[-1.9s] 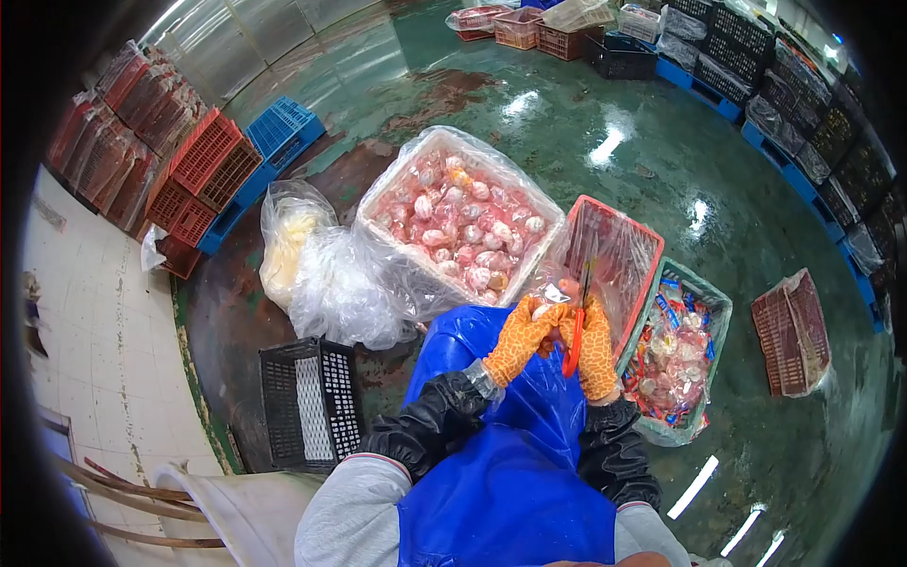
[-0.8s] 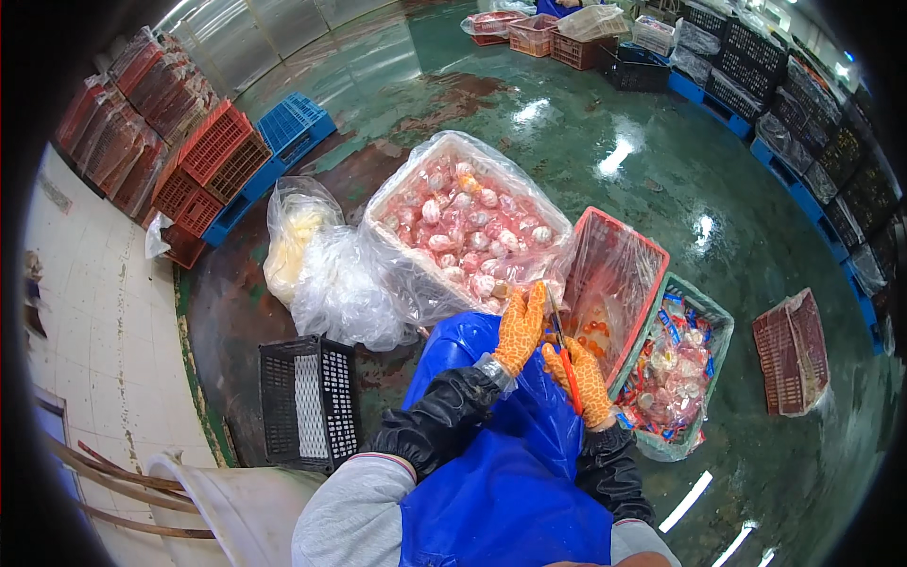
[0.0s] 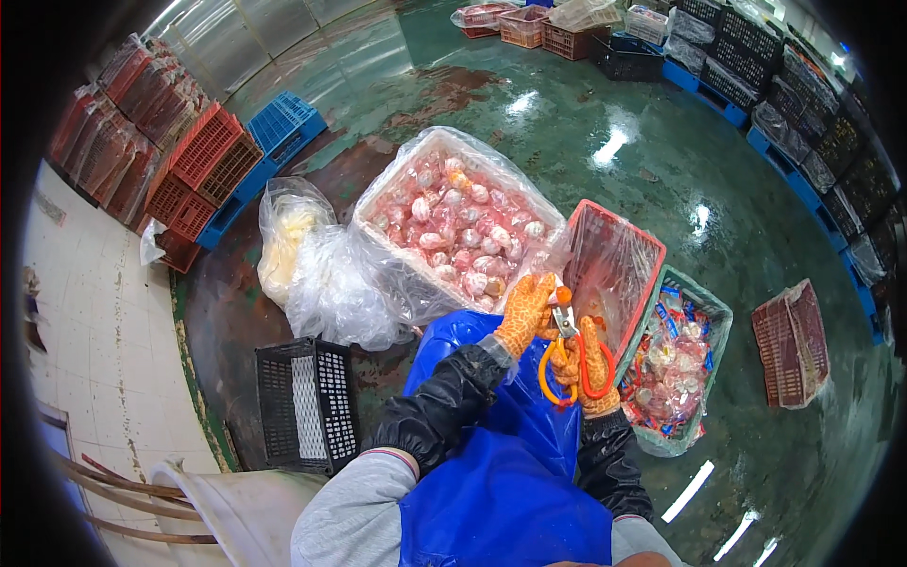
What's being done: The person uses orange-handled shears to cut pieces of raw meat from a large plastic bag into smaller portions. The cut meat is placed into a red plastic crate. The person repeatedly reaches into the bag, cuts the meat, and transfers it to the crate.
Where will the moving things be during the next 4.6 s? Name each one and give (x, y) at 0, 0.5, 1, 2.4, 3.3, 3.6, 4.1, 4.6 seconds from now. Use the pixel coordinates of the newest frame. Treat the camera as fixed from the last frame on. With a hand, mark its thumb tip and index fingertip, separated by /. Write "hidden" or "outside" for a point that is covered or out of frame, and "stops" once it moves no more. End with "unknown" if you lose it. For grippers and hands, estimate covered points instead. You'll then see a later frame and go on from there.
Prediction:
orange-handled shears: (570, 337) (588, 344) (594, 376) (579, 323) (559, 349) (564, 346) (569, 340) (610, 374)
plastic-wrapped egg: (554, 291) (585, 298) hidden hidden hidden hidden hidden hidden
plastic-wrapped egg: hidden hidden hidden (545, 321) (542, 299) (537, 300) (552, 296) hidden
left hand: (547, 274)/(552, 281) (562, 305)/(544, 296) (489, 262)/(481, 266) (560, 320)/(562, 327) (531, 292)/(528, 294) (530, 287)/(536, 304) (553, 286)/(545, 284) (555, 308)/(535, 287)
right hand: (590, 322)/(550, 338) (602, 333)/(576, 338) (596, 362)/(594, 353) (561, 327)/(564, 303) (538, 354)/(545, 336) (560, 349)/(547, 348) (583, 320)/(544, 339) (621, 354)/(609, 346)

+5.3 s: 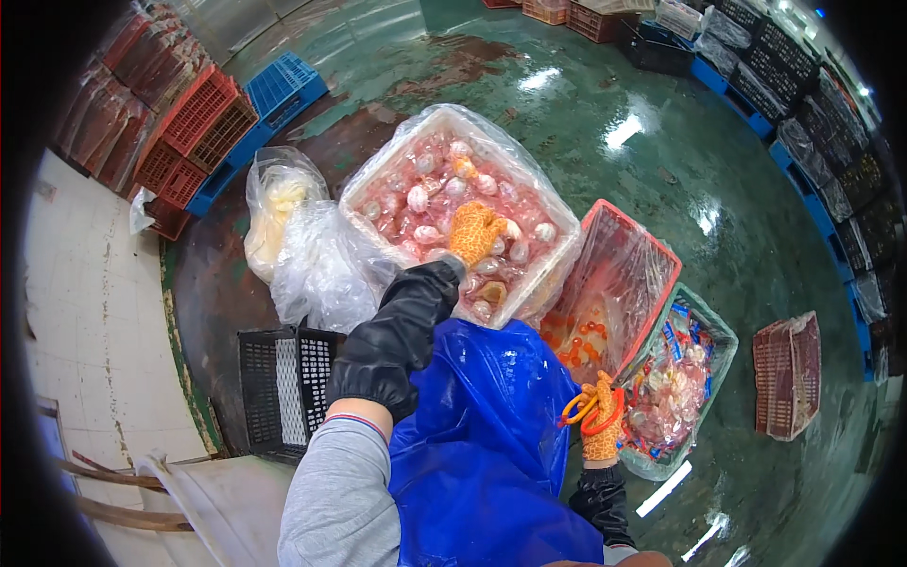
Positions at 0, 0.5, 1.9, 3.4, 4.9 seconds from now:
orange-handled shears: (595, 404) (583, 412) (574, 347) (568, 386) (565, 352)
plastic-wrapped egg: hidden hidden (552, 338) (547, 326) (542, 295)
left hand: (502, 231)/(493, 224) (497, 252)/(521, 222) (557, 342)/(567, 337) (548, 317)/(549, 323) (520, 303)/(527, 296)
right hand: (604, 384)/(602, 373) (587, 395)/(587, 383) (560, 348)/(570, 331) (565, 385)/(544, 383) (558, 343)/(581, 319)

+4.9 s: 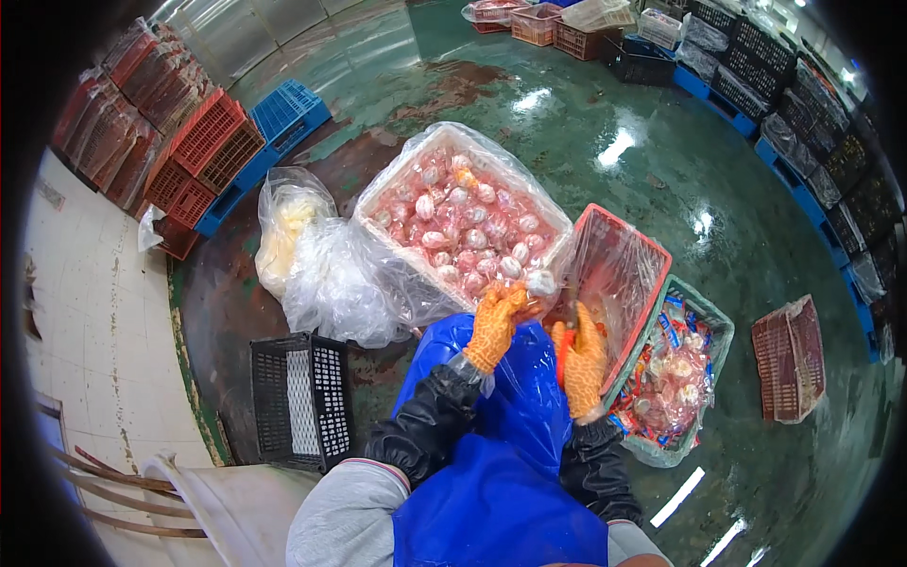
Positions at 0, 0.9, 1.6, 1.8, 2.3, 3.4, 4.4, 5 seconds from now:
orange-handled shears: (565, 335) (564, 357) (563, 353) (564, 352) (570, 346) (599, 375) (620, 433) (618, 435)
plastic-wrapped egg: (540, 283) (528, 288) (548, 304) (542, 307) (555, 292) hidden hidden hidden
left hand: (521, 291)/(526, 285) (510, 272)/(527, 292) (543, 291)/(545, 304) (537, 284)/(546, 302) (574, 295)/(548, 282) (449, 248)/(440, 236) (440, 241)/(437, 238) (437, 232)/(441, 233)
right hand: (559, 326)/(578, 304) (539, 363)/(562, 335) (548, 356)/(546, 349) (573, 345)/(543, 351) (583, 321)/(557, 344) (603, 365)/(599, 354) (629, 425)/(626, 414) (615, 428)/(623, 409)

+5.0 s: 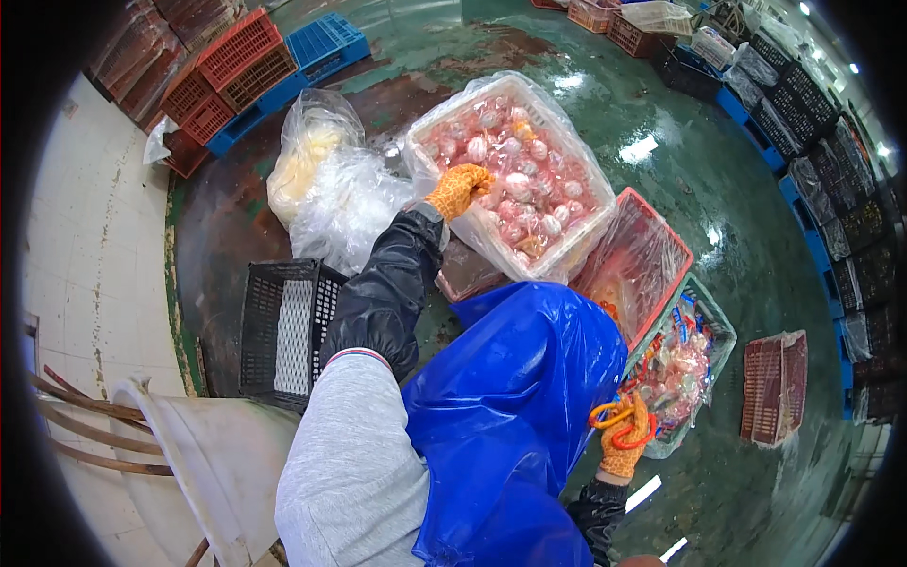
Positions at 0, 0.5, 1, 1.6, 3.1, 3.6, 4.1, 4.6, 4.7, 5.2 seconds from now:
orange-handled shears: (624, 417) (617, 415) (609, 337) (652, 327) (609, 331) (620, 336) (619, 327) (612, 328) (623, 332) (619, 390)
plastic-wrapped egg: hidden hidden (546, 209) (630, 305) (609, 271) (611, 281) (609, 276) (600, 275) (628, 284) hidden
left hand: (484, 179)/(487, 182) (529, 206)/(506, 182) (523, 209)/(528, 207) (613, 283)/(609, 285) (604, 268)/(598, 262) (615, 272)/(611, 286) (613, 274)/(612, 271) (611, 282)/(604, 283) (614, 279)/(603, 282) (496, 161)/(474, 137)
right hand: (622, 410)/(632, 393) (615, 401)/(626, 382) (593, 333)/(611, 312) (646, 309)/(654, 292) (594, 325)/(597, 315) (632, 331)/(603, 332) (640, 318)/(601, 314) (630, 319)/(592, 318) (638, 327)/(609, 321) (618, 384)/(621, 371)

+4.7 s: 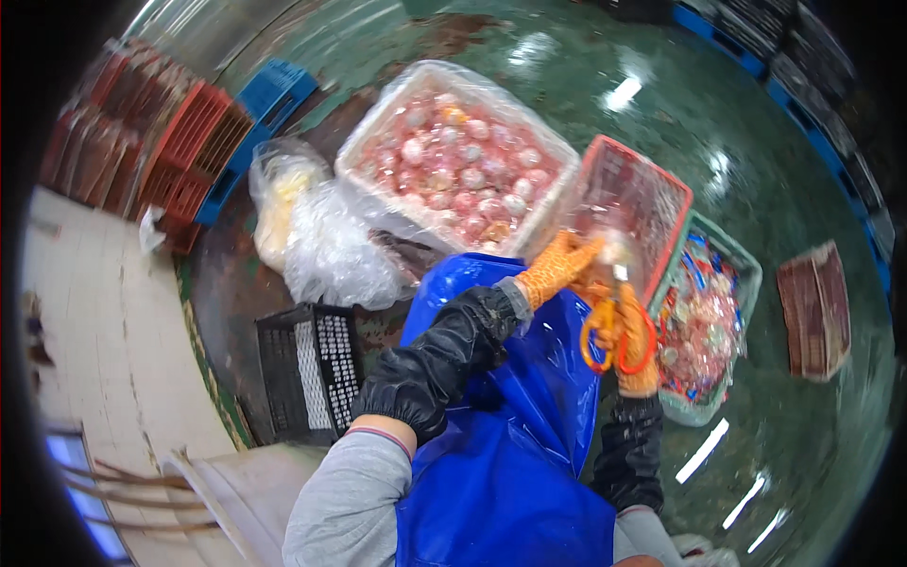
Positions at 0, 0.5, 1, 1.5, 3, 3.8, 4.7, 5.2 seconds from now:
orange-handled shears: (619, 302) (635, 364) (612, 343) (564, 297) (583, 311) (596, 290) (643, 325) (587, 366)
plastic-wrapped egg: hidden hidden (424, 165) (506, 221) (565, 236) (581, 237) (668, 290) hidden
left hand: (597, 244)/(589, 249) (443, 154)/(414, 137) (443, 163)/(427, 154) (476, 193)/(536, 196) (550, 223)/(562, 241) (572, 224)/(576, 246) (570, 196)/(553, 194) (489, 209)/(486, 206)
right hand: (635, 293)/(602, 293) (632, 357)/(634, 343) (621, 319)/(613, 306) (560, 283)/(582, 245) (562, 313)/(579, 288) (587, 291)/(580, 287) (656, 315)/(637, 306) (584, 377)/(582, 367)

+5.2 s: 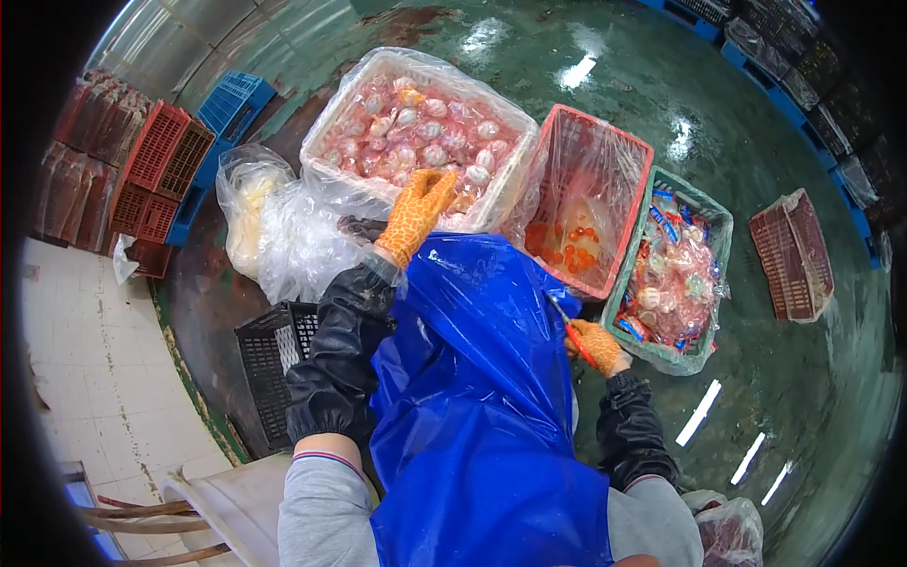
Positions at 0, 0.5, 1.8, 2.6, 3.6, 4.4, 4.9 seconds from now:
orange-handled shears: (570, 327) (624, 372) (673, 419) (680, 332) (609, 225) (615, 253) (614, 245)
plastic-wrapped egg with yellow leak: (411, 96) hidden hidden (431, 142) (592, 242) (575, 199) (585, 228)
left hand: (449, 178)/(446, 178) (444, 149)/(436, 141) (455, 117)/(443, 95) (437, 158)/(437, 153) (578, 234)/(600, 245) (549, 190)/(577, 189) (573, 205)/(584, 236)
right hand: (568, 339)/(565, 330) (609, 364)/(606, 352) (688, 395)/(693, 398) (691, 310)/(691, 300) (598, 231)/(602, 200) (599, 244)/(615, 223) (599, 231)/(607, 214)

